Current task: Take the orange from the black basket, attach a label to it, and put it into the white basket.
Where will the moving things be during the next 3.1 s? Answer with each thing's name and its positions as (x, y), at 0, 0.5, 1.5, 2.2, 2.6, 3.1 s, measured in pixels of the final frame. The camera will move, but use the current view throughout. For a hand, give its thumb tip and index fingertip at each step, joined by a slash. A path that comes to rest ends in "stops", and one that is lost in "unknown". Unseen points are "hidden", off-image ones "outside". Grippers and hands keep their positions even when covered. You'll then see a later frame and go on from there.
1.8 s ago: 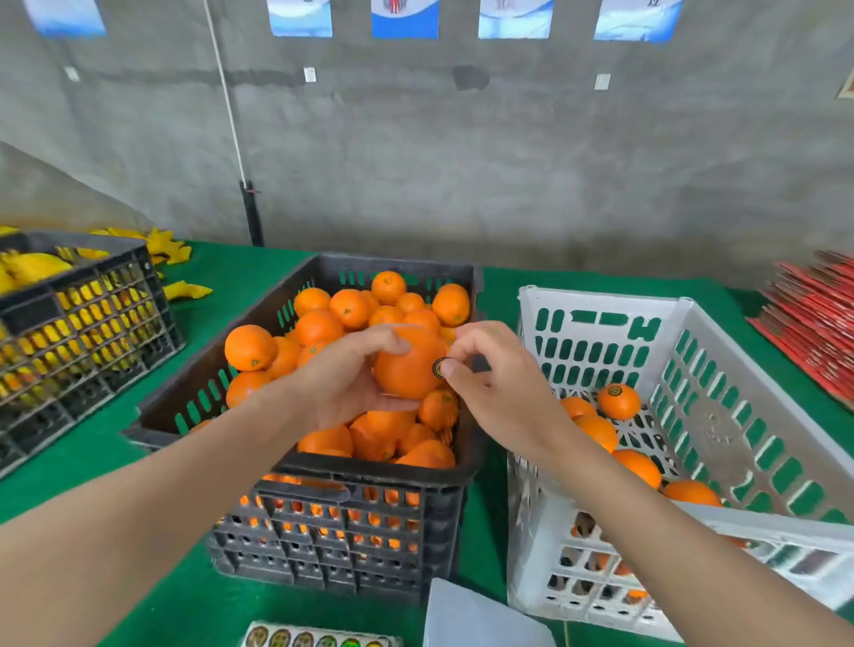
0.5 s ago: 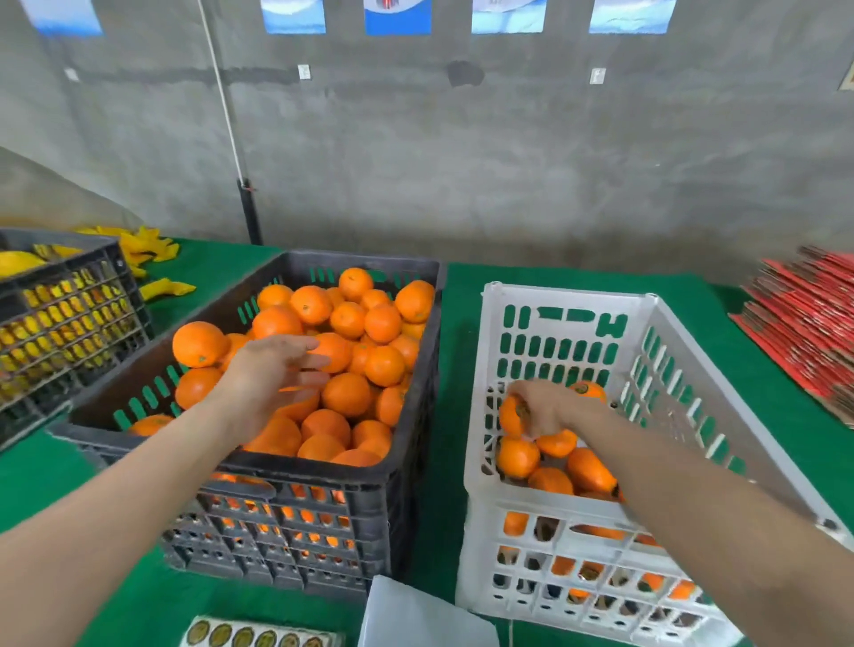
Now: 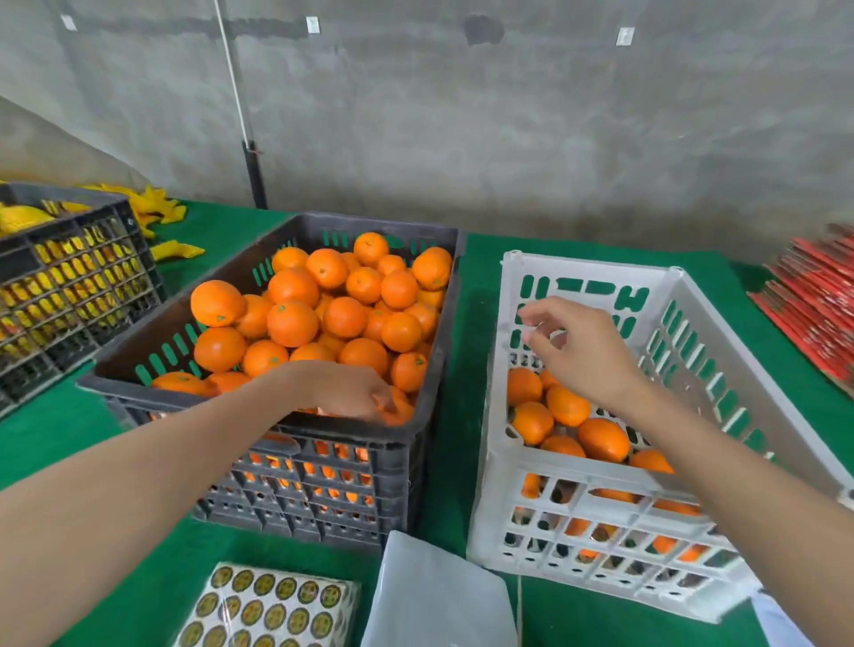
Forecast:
orange: hidden (374, 300) (444, 541) (432, 522) (435, 579) (462, 537)
nearly empty sticker backing sheet: (438, 600) (436, 646) outside outside outside outside
round gold sticker: hidden outside outside outside outside (487, 620)
right hand: (525, 332)/(516, 312) outside/(501, 586) outside outside outside (482, 592)/(483, 615)

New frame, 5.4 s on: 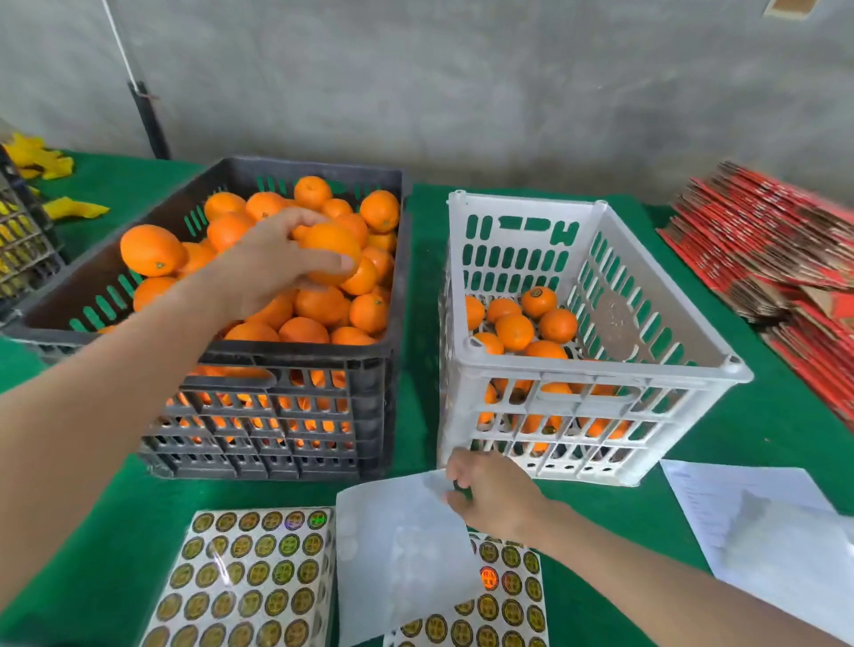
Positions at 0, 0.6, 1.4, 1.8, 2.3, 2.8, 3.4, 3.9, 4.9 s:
orange: (330, 251) (370, 371) (364, 319) (362, 297) (377, 288) (387, 293) (440, 322) (446, 338) (570, 331)
nearly empty sticker backing sheet: (403, 554) (401, 510) (434, 414) (440, 410) (450, 411) (458, 398) (505, 450) (461, 484) (431, 306)
round gold sticker: hidden (347, 537) (528, 415) (544, 408) (552, 404) (626, 290) (507, 333) (488, 346) hidden
round gold sticker: hidden (331, 526) (502, 434) (509, 425) (517, 414) (522, 421) (583, 456) (501, 552) (476, 350)
left hand: (351, 263)/(340, 226) (389, 371)/(392, 352) (400, 297)/(402, 285) (364, 258)/(380, 254) (382, 244)/(396, 241) (394, 241)/(394, 242) (480, 286)/(488, 320) (463, 291)/(481, 318) (425, 262)/(430, 272)
right hand: (444, 486)/(448, 472) (466, 458)/(457, 462) (541, 405)/(518, 356) (535, 416)/(531, 391) (541, 407)/(550, 393) (633, 301)/(638, 278) (506, 333)/(521, 327) (478, 339)/(489, 340) (568, 345)/(563, 318)

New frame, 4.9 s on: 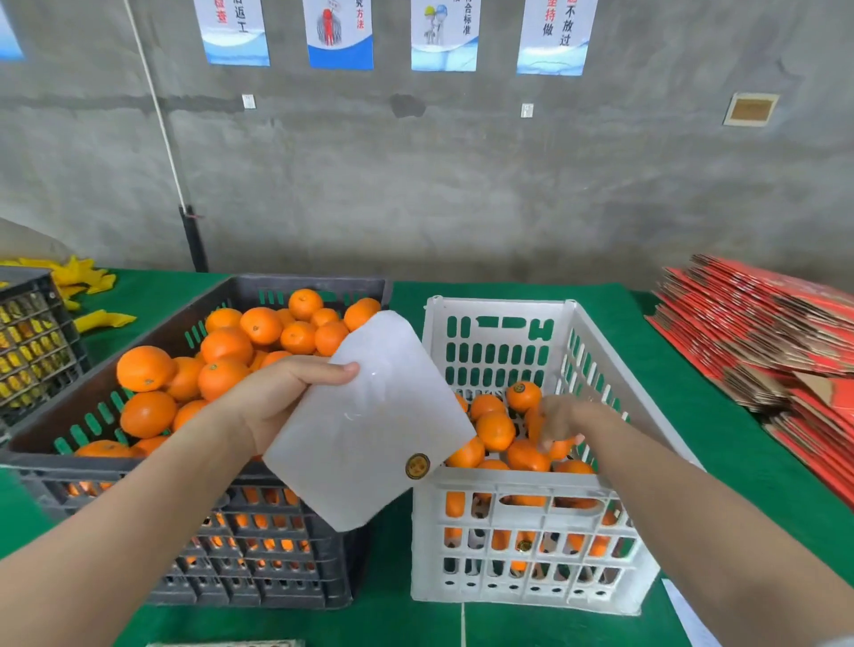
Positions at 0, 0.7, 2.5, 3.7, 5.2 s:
orange: (548, 430) hidden hidden (546, 455) (546, 455)
orange: hidden hidden hidden (257, 372) (393, 445)
nearly empty sticker backing sheet: (370, 424) (352, 400) (368, 462) hidden hidden
round gold sticker: (418, 466) (406, 409) (474, 478) hidden (391, 486)
left hand: (364, 383)/(377, 388) (318, 357)/(334, 352) (335, 427)/(352, 429) (230, 379)/(245, 355) (378, 510)/(397, 416)
right hand: (541, 448)/(537, 417) (404, 422)/(394, 386) (476, 488)/(472, 463) (291, 408)/(259, 367) (369, 486)/(423, 372)

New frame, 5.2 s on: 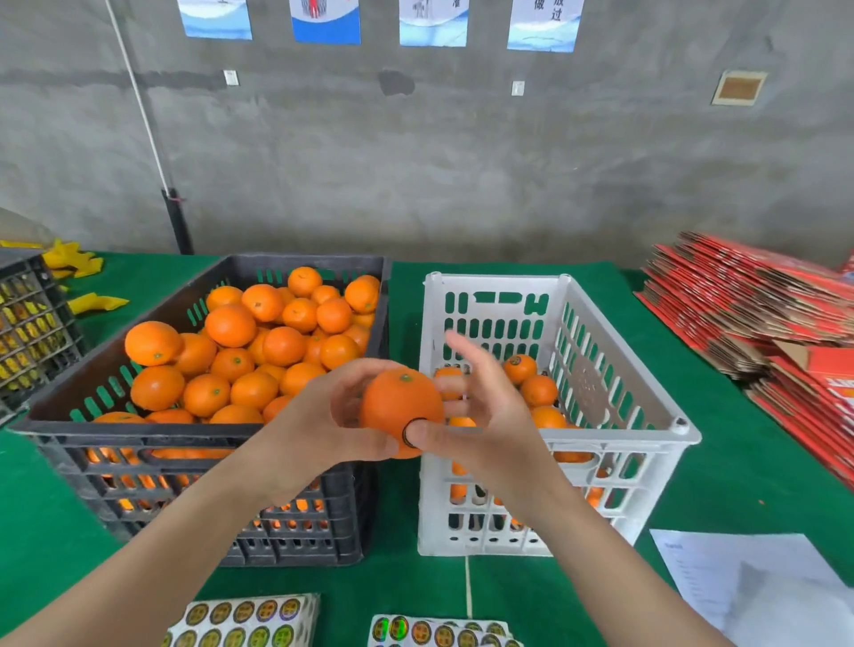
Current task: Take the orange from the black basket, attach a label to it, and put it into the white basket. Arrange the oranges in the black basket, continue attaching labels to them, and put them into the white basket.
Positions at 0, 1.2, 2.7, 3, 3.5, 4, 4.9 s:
orange: (402, 411) (498, 405) stops
round gold sticker: hidden hidden hidden hidden hidden (453, 578) (446, 615)
left hand: (404, 452)/(413, 373) outside/(426, 646) (432, 555)/(444, 557) outside/(399, 625) (411, 608)/(386, 623) (418, 585)/(416, 602) (417, 589)/(400, 597)
right hand: (394, 431)/(438, 330) (420, 562)/(423, 564) outside/(490, 619) outside/(454, 615) (426, 595)/(412, 596) (444, 589)/(449, 567) (430, 633)/(425, 613)

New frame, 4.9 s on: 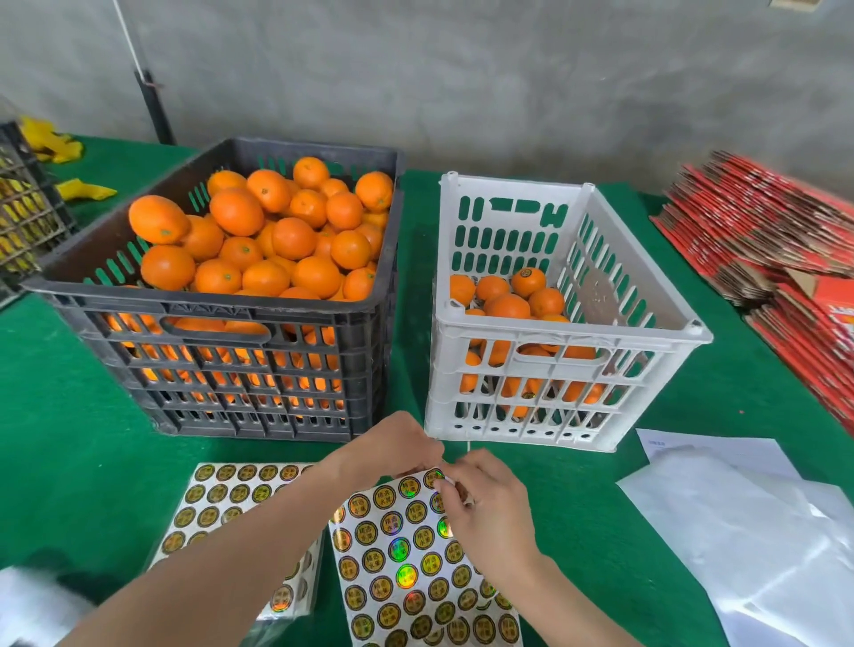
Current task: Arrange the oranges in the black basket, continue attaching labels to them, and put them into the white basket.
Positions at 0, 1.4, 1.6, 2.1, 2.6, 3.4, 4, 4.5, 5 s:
orange: hidden hidden hidden (287, 222) (296, 186) (303, 155) (327, 187) (340, 192) (440, 153)
full sheet of round stickers: (407, 558) (392, 541) (382, 508) hidden hidden hidden hidden hidden hidden
round gold sticker: (454, 478) (438, 401) (407, 263) (314, 190) (330, 179) (367, 172) (357, 202) (367, 205) (455, 157)
left hand: (428, 457)/(415, 460) (446, 462)/(440, 440) (399, 359)/(404, 346) (291, 238)/(302, 223) (321, 197)/(316, 196) (331, 227)/(339, 155) (338, 216)/(353, 178) (351, 229)/(354, 193) (354, 178)/(373, 182)
right hand: (438, 491)/(436, 475) (444, 405)/(441, 411) (416, 276)/(415, 279) (337, 239)/(325, 204) (342, 224)/(341, 201) (385, 192)/(373, 209) (367, 226)/(364, 235) (361, 226)/(377, 219) (414, 203)/(437, 144)

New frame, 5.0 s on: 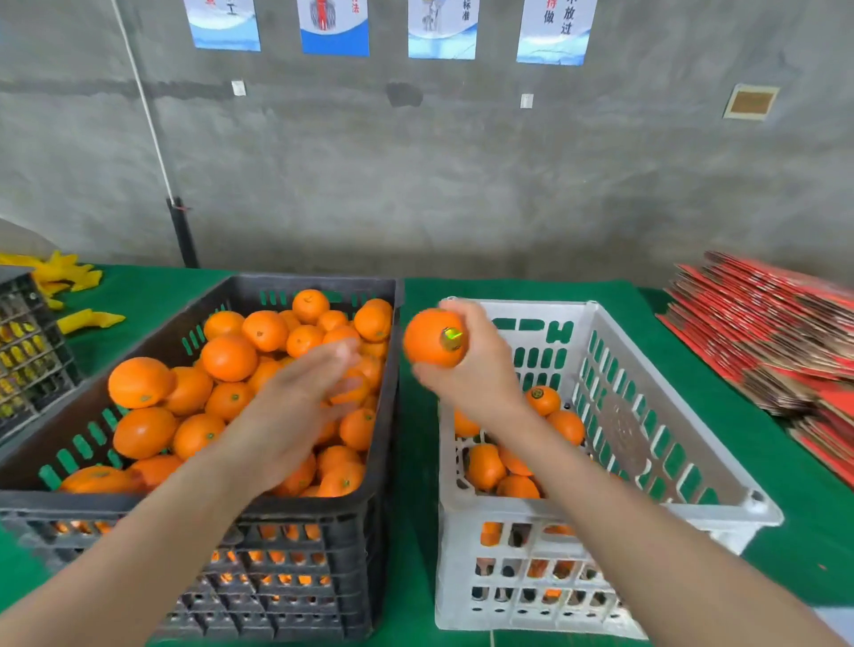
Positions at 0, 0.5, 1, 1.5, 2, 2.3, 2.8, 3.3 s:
orange: (435, 339) (549, 428) (539, 428) (539, 428) hidden hidden hidden hidden
round gold sticker: (452, 336) (510, 389) (545, 421) (545, 421) hidden hidden hidden hidden
orange: hidden hidden (218, 356) (223, 383) hidden hidden hidden hidden
orange: hidden hidden hidden hidden (261, 365) (259, 369) (308, 469) (307, 440)
orange: hidden hidden hidden hidden (290, 337) (304, 363) (330, 412) (353, 392)
left hand: (343, 351)/(366, 346) (335, 397)/(351, 393) (213, 386)/(223, 358) (228, 416)/(234, 369) (251, 375)/(223, 331) (252, 370)/(230, 326) (266, 415)/(283, 411) (254, 346)/(262, 308)
right hand: (411, 365)/(433, 305) (533, 420)/(529, 398) (213, 429)/(202, 384) (202, 395)/(234, 377) (288, 350)/(287, 295) (276, 356)/(262, 303) (276, 409)/(267, 398) (326, 374)/(312, 332)

